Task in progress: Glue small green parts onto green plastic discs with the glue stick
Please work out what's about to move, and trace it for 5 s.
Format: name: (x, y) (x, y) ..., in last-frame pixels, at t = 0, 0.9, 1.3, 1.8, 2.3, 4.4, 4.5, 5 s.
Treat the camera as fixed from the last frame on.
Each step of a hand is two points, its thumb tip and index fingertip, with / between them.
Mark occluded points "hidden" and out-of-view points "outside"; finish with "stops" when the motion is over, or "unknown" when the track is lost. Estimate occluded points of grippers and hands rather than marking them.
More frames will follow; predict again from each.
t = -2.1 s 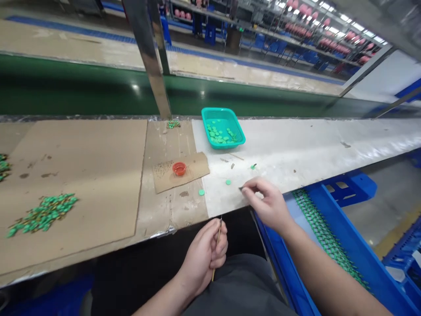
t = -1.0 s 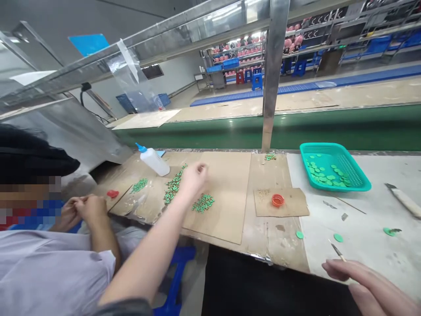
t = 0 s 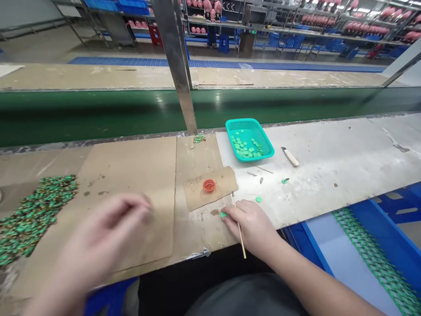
wooden glue stick with metal tip: (239, 228) (232, 178) (232, 178) (232, 178) (229, 193) (233, 175) (233, 177) (240, 218)
right hand: (227, 215)/(224, 215) (213, 184)/(211, 187) (214, 185)/(211, 187) (214, 185)/(209, 187) (221, 194)/(215, 195) (213, 181)/(213, 186) (216, 182)/(213, 186) (231, 213)/(224, 215)

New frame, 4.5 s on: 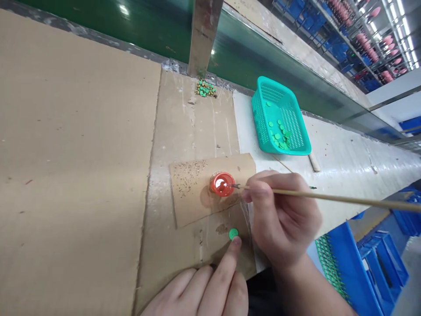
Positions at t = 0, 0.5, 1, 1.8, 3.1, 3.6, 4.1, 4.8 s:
wooden glue stick with metal tip: (327, 197) (316, 284) (317, 279) (285, 254) (308, 231) (311, 229) (310, 228) (290, 229)
small green and gold part: hidden hidden hidden hidden (244, 239) (246, 241) (246, 240) (259, 247)
left hand: (227, 280)/(228, 275) (226, 290)/(235, 270) (227, 294)/(233, 275) (234, 294)/(236, 291) (245, 240)/(238, 242) (243, 243)/(241, 246) (244, 243)/(243, 249) (241, 245)/(239, 246)
right hand: (255, 187)/(252, 196) (273, 251)/(265, 259) (266, 246)/(260, 255) (260, 239)/(254, 249) (298, 244)/(299, 244) (303, 242)/(300, 246) (301, 242)/(301, 246) (281, 255)/(277, 264)

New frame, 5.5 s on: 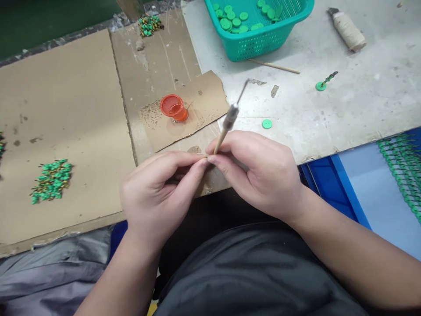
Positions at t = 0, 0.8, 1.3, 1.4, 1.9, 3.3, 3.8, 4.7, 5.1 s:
wooden glue stick with metal tip: (225, 130) (260, 85) (219, 107) (221, 105) (209, 117) (219, 117) (205, 138) (211, 157) (282, 107)
small green and gold part: (212, 155) (207, 159) (210, 155) (210, 155) hidden (218, 157) hidden hidden (192, 165)
left hand: (201, 161)/(204, 163) (202, 159)/(205, 162) (201, 161)/(206, 159) (201, 161)/(205, 159) (200, 162)/(204, 159) (200, 158)/(205, 158) (201, 159)/(205, 158) (200, 161)/(207, 161) (194, 157)/(193, 164)
right hand: (212, 156)/(205, 160) (221, 136)/(222, 147) (212, 146)/(204, 156) (212, 146)/(203, 156) (211, 147)/(204, 158) (214, 146)/(212, 159) (211, 152)/(206, 164) (206, 161)/(214, 178) (247, 134)/(251, 143)

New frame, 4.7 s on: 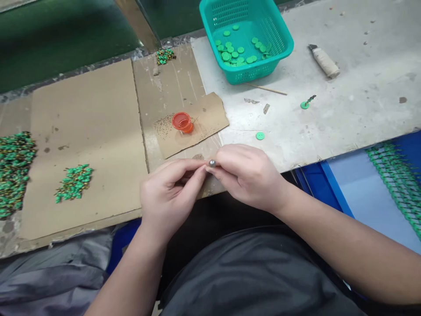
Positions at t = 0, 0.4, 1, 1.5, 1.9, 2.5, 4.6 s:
wooden glue stick with metal tip: (212, 163) (267, 125) (254, 137) (295, 153) (357, 169) (391, 157) (191, 69)
green plastic disc: hidden (207, 169) (219, 218) (256, 138) (287, 116) (310, 101) (310, 101)
green plastic disc: (261, 135) (261, 135) (261, 135) (261, 135) (258, 134) (255, 133) (204, 158)
small green and gold part: hidden (200, 166) (208, 203) (254, 127) (290, 108) (316, 95) (316, 95)
left hand: (203, 167)/(208, 167) (199, 163)/(197, 169) (219, 190)/(203, 197) (271, 105)/(249, 132) (332, 80)/(317, 78) (249, 134)/(252, 135) (106, 170)/(120, 165)
right hand: (208, 167)/(214, 180) (241, 145)/(244, 153) (236, 154)/(238, 162) (279, 159)/(272, 165) (342, 169)/(325, 174) (355, 170)/(369, 159) (168, 98)/(177, 110)

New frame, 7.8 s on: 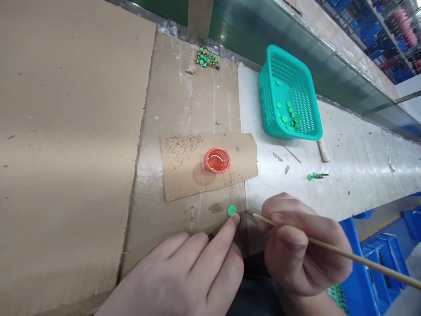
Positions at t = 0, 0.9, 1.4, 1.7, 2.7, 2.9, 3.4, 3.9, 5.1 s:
wooden glue stick with metal tip: (332, 248) (302, 158) (323, 264) (321, 265) (334, 257) (274, 231) (254, 215) (261, 218) (295, 260)
small green and gold part: hidden hidden hidden hidden hidden hidden (196, 293) (211, 294) (281, 267)
left hand: (222, 262)/(230, 254) (222, 256)/(222, 257) (222, 260)/(227, 249) (222, 261)/(230, 247) (221, 263)/(225, 258) (226, 262)/(226, 267) outside outside/(187, 274) (313, 287)/(268, 257)
right hand: (290, 227)/(280, 221) (235, 154)/(234, 173) (281, 233)/(269, 226) (269, 234)/(259, 226) (283, 222)/(283, 212) (258, 215)/(246, 214) (236, 217)/(243, 225) (252, 223)/(247, 222) (277, 274)/(279, 290)

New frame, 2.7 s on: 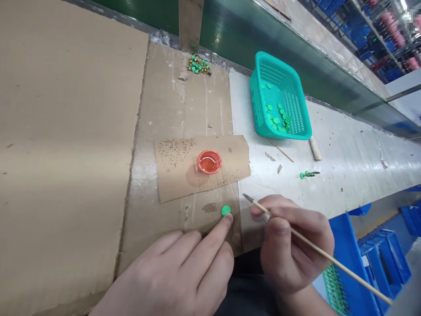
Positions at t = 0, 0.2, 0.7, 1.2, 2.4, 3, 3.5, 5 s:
wooden glue stick with metal tip: (316, 248) (264, 228) (247, 214) (253, 216) (283, 254) (304, 218) (302, 202) (324, 203)
small green and gold part: hidden hidden (190, 290) (201, 288) (267, 260) (231, 224) (232, 214) (235, 216)
left hand: (215, 262)/(219, 257) (219, 260)/(220, 265) outside (209, 314)/(180, 271) (292, 275)/(255, 252) (230, 225)/(224, 226) (232, 219)/(226, 215) (228, 217)/(238, 219)
right hand: (272, 219)/(270, 209) (249, 214)/(238, 212) (229, 217)/(235, 224) (245, 221)/(239, 220) (264, 267)/(266, 282) (294, 219)/(284, 216) (290, 208)/(285, 214) (299, 220)/(291, 221)

